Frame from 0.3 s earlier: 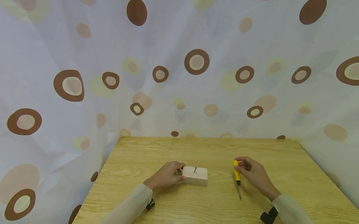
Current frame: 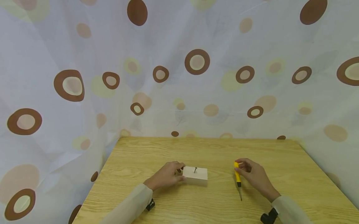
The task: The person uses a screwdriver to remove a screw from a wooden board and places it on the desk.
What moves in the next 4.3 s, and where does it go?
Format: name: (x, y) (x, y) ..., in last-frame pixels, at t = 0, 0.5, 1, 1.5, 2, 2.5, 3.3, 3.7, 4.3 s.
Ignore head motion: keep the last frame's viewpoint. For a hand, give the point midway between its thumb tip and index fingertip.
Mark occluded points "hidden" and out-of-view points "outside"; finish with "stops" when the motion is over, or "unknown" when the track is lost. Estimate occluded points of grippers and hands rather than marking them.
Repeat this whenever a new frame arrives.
small dark screw: (195, 170) (195, 170) (195, 170) (195, 170) (195, 171) (195, 172) hidden hidden (179, 171)
left hand: (191, 170) (191, 170) (190, 163) (199, 163) (201, 167) (202, 168) (202, 167) (198, 164) (187, 164)

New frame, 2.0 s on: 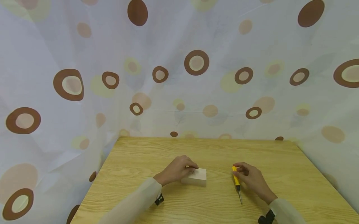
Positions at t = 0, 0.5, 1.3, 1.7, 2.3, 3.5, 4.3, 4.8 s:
small dark screw: (194, 171) (194, 172) hidden hidden (178, 171) hidden hidden hidden
left hand: (200, 167) (201, 168) (201, 167) (196, 164) (186, 164) (170, 170) (168, 173) (168, 173)

